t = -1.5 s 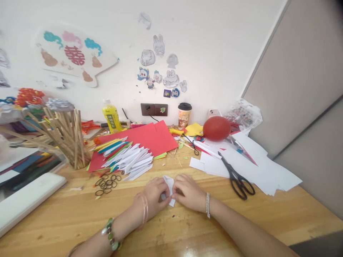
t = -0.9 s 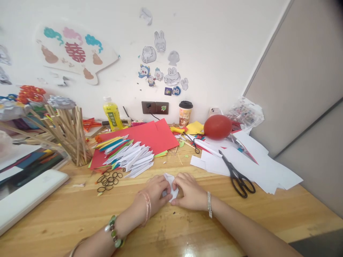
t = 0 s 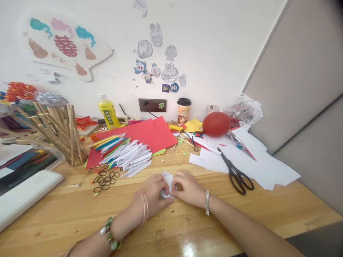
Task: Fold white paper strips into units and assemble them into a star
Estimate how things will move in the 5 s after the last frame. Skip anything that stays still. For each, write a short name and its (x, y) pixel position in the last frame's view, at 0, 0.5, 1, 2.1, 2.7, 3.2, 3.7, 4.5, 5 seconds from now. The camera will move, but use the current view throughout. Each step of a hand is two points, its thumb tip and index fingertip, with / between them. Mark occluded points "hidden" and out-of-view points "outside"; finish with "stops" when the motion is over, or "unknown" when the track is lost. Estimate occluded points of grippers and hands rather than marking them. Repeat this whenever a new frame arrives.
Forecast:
white paper piece folded into a unit: (168, 185) (169, 186) (168, 187) (169, 179) stops
left hand: (171, 198)/(167, 196) (170, 198)/(166, 196) (158, 182)/(166, 184) (161, 183)/(159, 189) (160, 182)/(162, 183) (155, 187)/(162, 186) (154, 185)/(158, 186) (162, 185)/(162, 183) (159, 185)/(164, 182)
right hand: (170, 196)/(173, 192) (174, 191)/(179, 180) (172, 196)/(177, 182) (177, 182)/(178, 184) (177, 177)/(180, 180) (177, 178)/(181, 179) (177, 183)/(173, 180) (178, 178)/(175, 179) (174, 182)/(174, 183)

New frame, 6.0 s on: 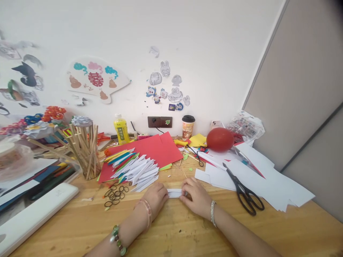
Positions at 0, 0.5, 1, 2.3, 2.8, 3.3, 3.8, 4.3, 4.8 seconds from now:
white paper piece folded into a unit: (175, 193) (175, 193) (174, 193) (178, 194) (179, 193) (175, 203) (177, 198) stops
left hand: (168, 192)/(167, 199) (168, 190)/(164, 196) (166, 194)/(169, 194) (170, 194)/(170, 197) (178, 197)/(176, 203) (180, 196)/(179, 208) (181, 196)/(178, 207) (180, 198)/(180, 208) (177, 197)/(179, 207)

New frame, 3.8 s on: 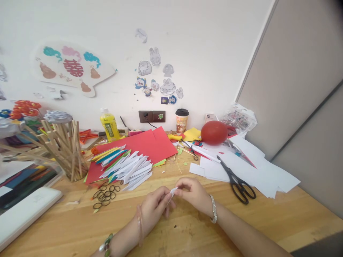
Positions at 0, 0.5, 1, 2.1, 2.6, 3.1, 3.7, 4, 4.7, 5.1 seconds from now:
white paper piece folded into a unit: (171, 195) (172, 196) (172, 194) (172, 192) (172, 194) (170, 194) (170, 189) (170, 188) (171, 193) (171, 193)
left hand: (175, 193)/(173, 204) (174, 195)/(175, 204) (172, 194)/(173, 203) (169, 194)/(173, 197) (168, 195)/(168, 201) (168, 195)/(168, 198) (163, 191)/(163, 196) (161, 190)/(162, 191) (165, 196)/(166, 198) (166, 195)/(168, 201)
right hand: (174, 191)/(176, 192) (173, 192)/(180, 196) (174, 191)/(175, 195) (175, 190)/(176, 195) (176, 193)/(177, 200) (174, 192)/(175, 197) (178, 187)/(180, 194) (179, 186)/(180, 192) (171, 192)/(172, 199) (172, 193)/(173, 201)

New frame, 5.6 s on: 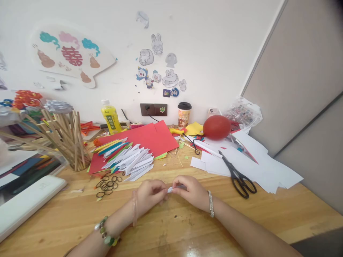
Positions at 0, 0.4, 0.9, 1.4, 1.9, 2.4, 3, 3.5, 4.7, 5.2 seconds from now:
white paper piece folded into a unit: (171, 189) (171, 190) (171, 190) (171, 187) (173, 190) (133, 152) hidden hidden hidden hidden
left hand: (169, 190)/(168, 199) (170, 192)/(169, 194) (168, 191)/(170, 196) (163, 187)/(165, 192) (160, 195)/(168, 197) (130, 160)/(133, 158) (141, 165)/(135, 154) (146, 167)/(140, 154) unknown
right hand: (172, 190)/(173, 191) (173, 189)/(174, 190) (171, 189)/(172, 191) (174, 187)/(174, 192) (179, 188)/(180, 194) (187, 172)/(187, 178) (181, 177)/(180, 182) (180, 175)/(179, 179) (177, 175)/(176, 177) (173, 171)/(172, 173)

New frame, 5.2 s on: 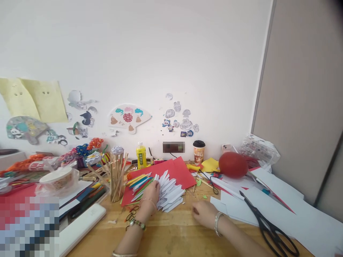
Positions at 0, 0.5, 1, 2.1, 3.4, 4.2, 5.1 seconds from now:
white folded paper unit: (156, 179) (185, 186) (189, 189) (188, 202) (187, 197) (187, 202) (187, 203)
white folded paper unit: hidden hidden hidden hidden (179, 194) (179, 187) (177, 186)
left hand: (159, 184)/(160, 188) (182, 193)/(183, 198) (187, 199)/(185, 205) (158, 189)/(158, 193) (177, 191)/(176, 188) (182, 190)/(180, 186) (175, 183)/(175, 179)
right hand: (193, 211)/(193, 213) (185, 184)/(186, 188) (188, 188)/(190, 194) (190, 193)/(192, 196) (187, 189)/(184, 182) (185, 193)/(180, 182) (184, 192)/(179, 186)

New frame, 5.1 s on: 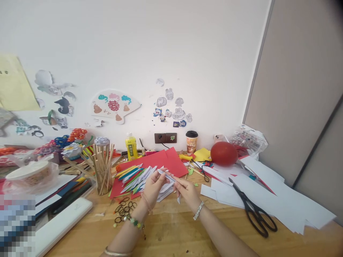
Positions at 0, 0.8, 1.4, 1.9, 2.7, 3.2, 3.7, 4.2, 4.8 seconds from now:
white folded paper unit: (178, 193) (171, 193) (170, 194) (171, 194) (176, 194) (179, 195) (177, 195) (174, 186) (166, 186)
white folded paper unit: (168, 176) (167, 190) (166, 191) (166, 192) (173, 185) (178, 190) (173, 186) (173, 182) (164, 182)
blue folded paper unit: (131, 176) (131, 176) (130, 175) (129, 177) (168, 170) (183, 179) (174, 184) (174, 179) (166, 186)
left hand: (166, 174)/(166, 170) (120, 179)/(122, 180) (124, 181)/(124, 184) (120, 191)/(123, 186) (155, 177)/(160, 176) (177, 189)/(179, 189) (171, 176)/(172, 183) (175, 179)/(175, 185) (161, 172)/(165, 180)
right hand: (175, 182)/(170, 176) (172, 190)/(167, 190) (172, 192)/(167, 193) (172, 192)/(167, 193) (174, 183)/(172, 180) (181, 178)/(181, 186) (176, 183)/(175, 187) (177, 183)/(173, 185) (169, 191)/(164, 180)

